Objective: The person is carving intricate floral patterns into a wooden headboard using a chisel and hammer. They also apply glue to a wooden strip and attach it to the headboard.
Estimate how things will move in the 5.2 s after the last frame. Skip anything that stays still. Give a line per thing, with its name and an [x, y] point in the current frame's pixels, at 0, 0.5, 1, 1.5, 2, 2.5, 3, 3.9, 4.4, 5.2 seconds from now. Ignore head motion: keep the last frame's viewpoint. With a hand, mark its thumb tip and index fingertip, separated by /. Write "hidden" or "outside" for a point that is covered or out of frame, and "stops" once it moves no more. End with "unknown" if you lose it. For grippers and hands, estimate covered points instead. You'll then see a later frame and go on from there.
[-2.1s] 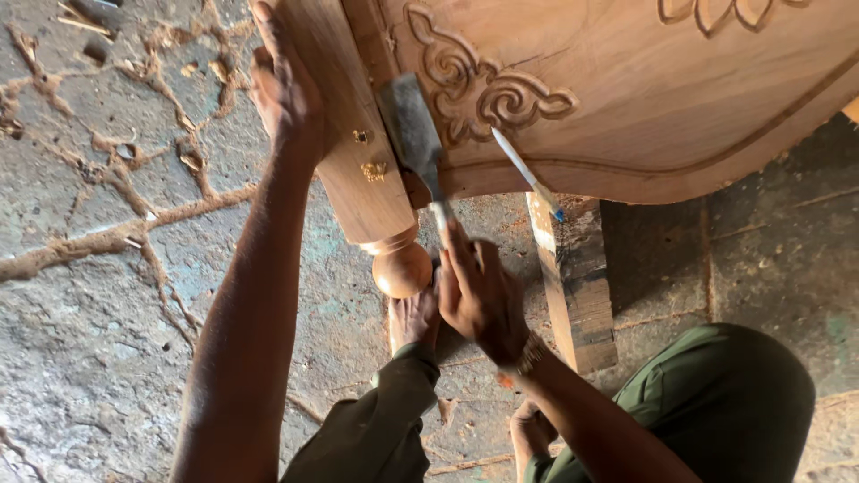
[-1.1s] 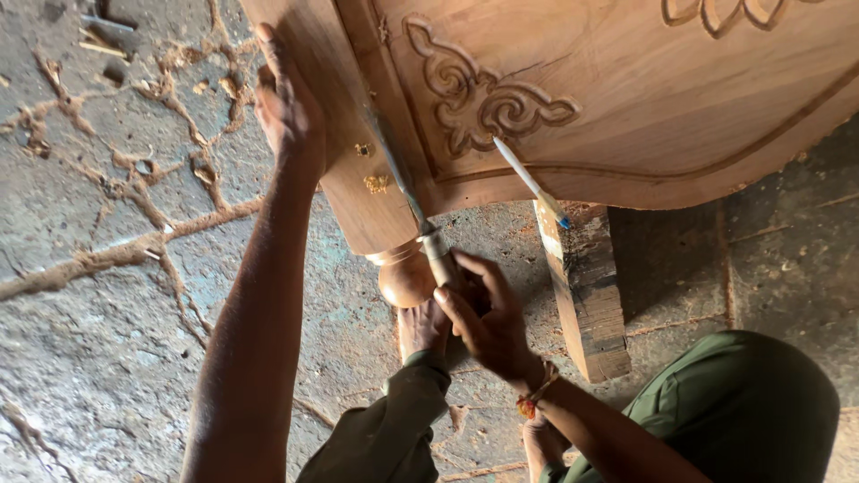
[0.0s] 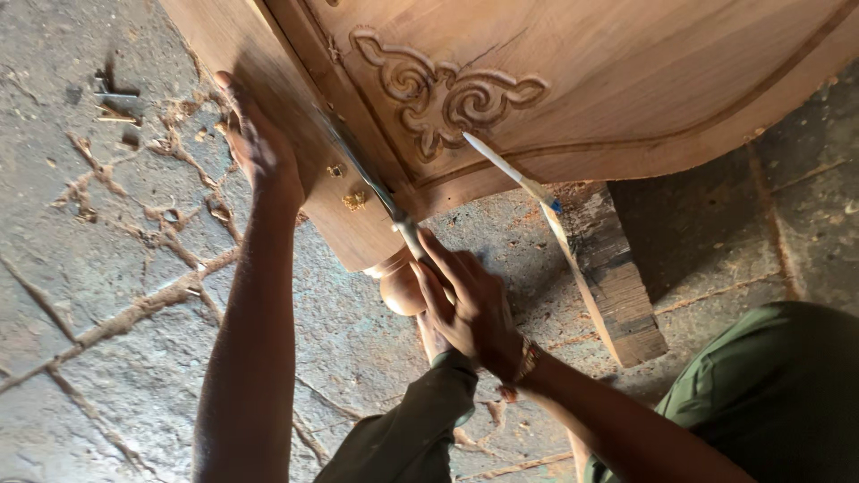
wide chisel with wooden handle: [392, 208] [381, 191] [406, 185] [401, 217] [389, 203] [424, 197] [403, 164] [416, 175] [406, 146] [480, 276]
right hand: [415, 267]/[422, 223] [411, 252]/[418, 210] [442, 256]/[448, 216] [431, 274]/[433, 237] [418, 262]/[422, 223] [453, 267]/[453, 230] [432, 248]/[430, 211] [446, 246]/[437, 212] [447, 224]/[430, 186] [512, 323]/[499, 289]

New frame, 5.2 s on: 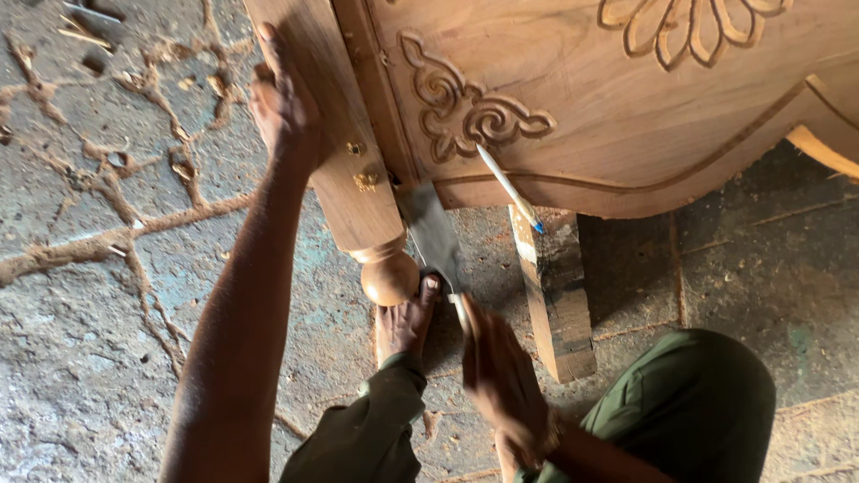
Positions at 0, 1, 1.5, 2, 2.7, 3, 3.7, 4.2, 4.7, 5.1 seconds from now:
wide chisel with wooden handle: [452, 282] [456, 256] [564, 142] [500, 214] [496, 214] [495, 208] [495, 162] [506, 190] [492, 205] [495, 200]
left hand: [307, 113]/[260, 72] [313, 102]/[258, 84] [315, 116]/[288, 59] [319, 126]/[273, 69] [307, 122]/[270, 60] [309, 120]/[277, 53] [306, 104]/[257, 63] [302, 108]/[260, 63] [299, 96]/[254, 75] [297, 89]/[254, 77]
right hand: [473, 331]/[469, 296] [484, 317]/[476, 270] [573, 211]/[592, 172] [545, 262]/[543, 224] [539, 258]/[533, 217] [538, 241]/[529, 209] [560, 177]/[538, 149] [571, 224]/[559, 193] [537, 242]/[525, 202] [546, 245]/[534, 210]

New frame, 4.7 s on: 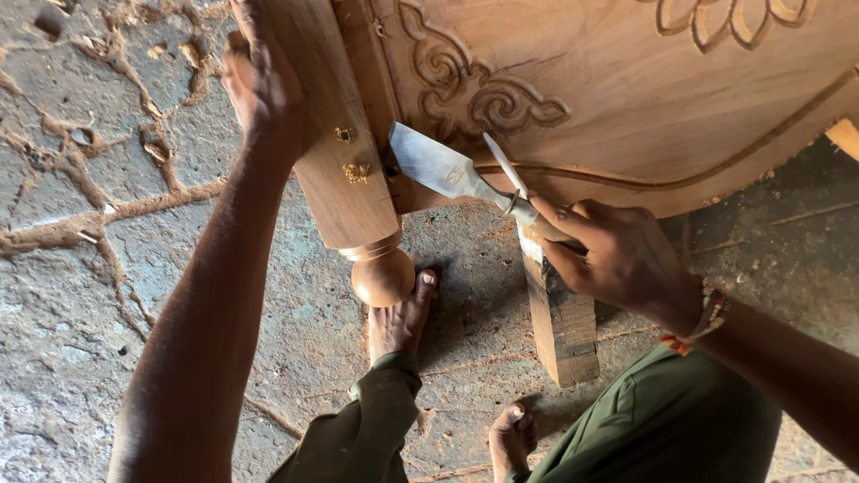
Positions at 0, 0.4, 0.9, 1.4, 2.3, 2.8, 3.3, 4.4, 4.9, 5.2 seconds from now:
wide chisel with wooden handle: [497, 199] [500, 192] [492, 201] [516, 211] [454, 281] [442, 272] [441, 278] [486, 235] [475, 46] [414, 78]
left hand: [286, 69]/[235, 43] [283, 60]/[235, 46] [273, 34]/[238, 50] [286, 67]/[229, 51] [299, 79]/[249, 21] [288, 44]/[225, 47] [270, 43]/[224, 46] [285, 31]/[249, 23] [292, 43]/[251, 49] [299, 61]/[258, 56]
right hand: [545, 241]/[534, 197] [554, 244]/[542, 204] [545, 256]/[536, 210] [570, 286]/[565, 229] [466, 335]/[467, 302] [449, 335]/[453, 300] [447, 335]/[451, 298] [485, 303]/[510, 266] [487, 125]/[501, 77] [433, 141]/[442, 125]

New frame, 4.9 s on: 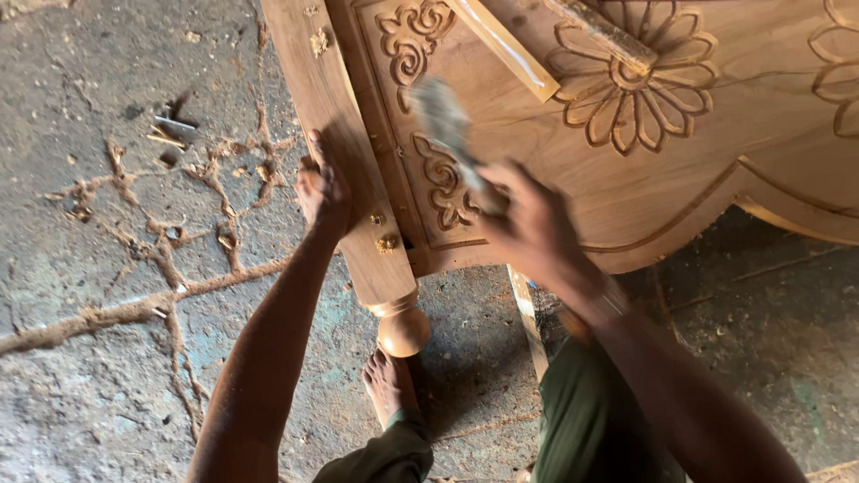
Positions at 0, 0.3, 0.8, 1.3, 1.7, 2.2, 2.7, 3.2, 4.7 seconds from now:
wide chisel with wooden handle: [464, 164] [426, 184] [431, 181] [415, 213] [409, 174] [382, 130] [387, 134] [384, 115] [373, 135]
left hand: [333, 164]/[301, 169] [335, 175]/[304, 173] [333, 172]/[305, 167] [338, 188]/[315, 155] [336, 182]/[313, 161] [337, 204]/[312, 174] [321, 195]/[309, 153] [325, 180]/[301, 163] [312, 195]/[282, 180]
right hand: [478, 212]/[484, 181] [440, 224]/[446, 213] [437, 226]/[441, 198] [418, 257]/[425, 225] [418, 228]/[428, 197] [388, 178]/[394, 159] [392, 177]/[400, 158] [393, 161]/[395, 146] [383, 191]/[390, 166]

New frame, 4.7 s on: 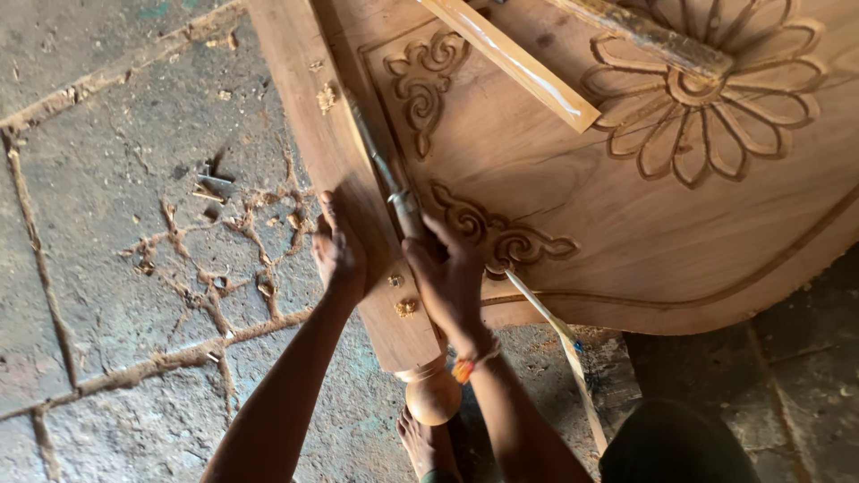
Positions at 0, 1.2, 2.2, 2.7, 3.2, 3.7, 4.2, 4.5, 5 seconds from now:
wide chisel with wooden handle: [392, 184] [384, 186] [371, 144] [372, 145] [376, 146] [406, 172] [395, 150] stops
left hand: [349, 230]/[321, 217] [318, 201]/[312, 226] [325, 197]/[350, 219] [352, 207]/[346, 202] [363, 225]/[343, 204] [358, 224]/[328, 210] [361, 221]/[335, 202] [346, 204]/[335, 213] [358, 219]/[337, 195]
right hand: [406, 242]/[412, 214] [389, 231]/[401, 208] [381, 191]/[394, 167] [381, 191]/[393, 170] [390, 198]/[394, 169] [420, 236]/[414, 206] [412, 199]/[416, 163] [412, 196]/[416, 159] [412, 205]/[412, 172]

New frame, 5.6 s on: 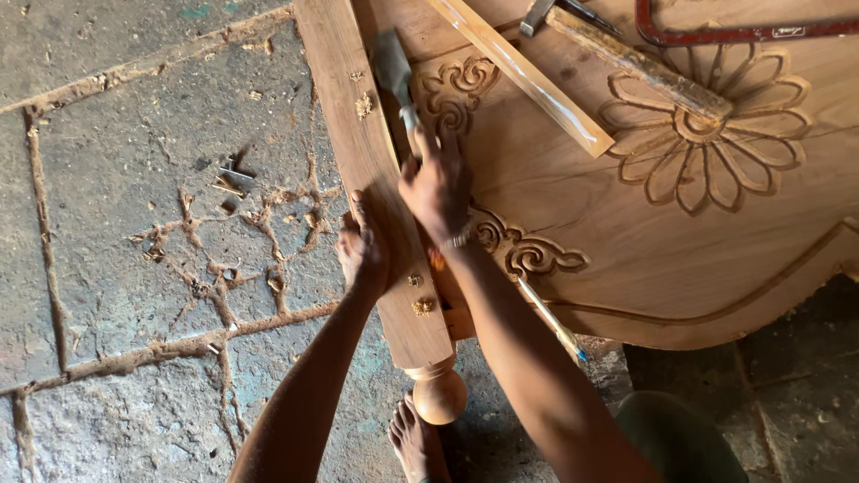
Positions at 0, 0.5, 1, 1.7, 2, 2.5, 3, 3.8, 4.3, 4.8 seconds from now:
wide chisel with wooden handle: [405, 103] [408, 97] [465, 66] [818, 111] [814, 117] stops
long wooden moulding strip: [519, 71] [519, 71] [519, 71] [519, 71] [519, 71] [519, 71] [519, 71] [507, 77] [433, 173] [435, 178]
left hand: [374, 236]/[355, 202] [381, 234]/[368, 215] [393, 225]/[376, 212] [382, 212]/[363, 218] [388, 220]/[363, 219] [389, 223]/[368, 217] [383, 214]/[358, 215] [385, 205]/[356, 206] [387, 213]/[357, 204] [391, 214]/[368, 192]
right hand: [415, 162]/[421, 127] [422, 147]/[431, 133] [493, 131]/[490, 130] [770, 147]/[804, 129] [427, 86]/[402, 18] [423, 119]/[387, 52] [470, 302]/[435, 252] [572, 162]/[592, 98] [495, 295]/[510, 242] [466, 304]/[492, 264]

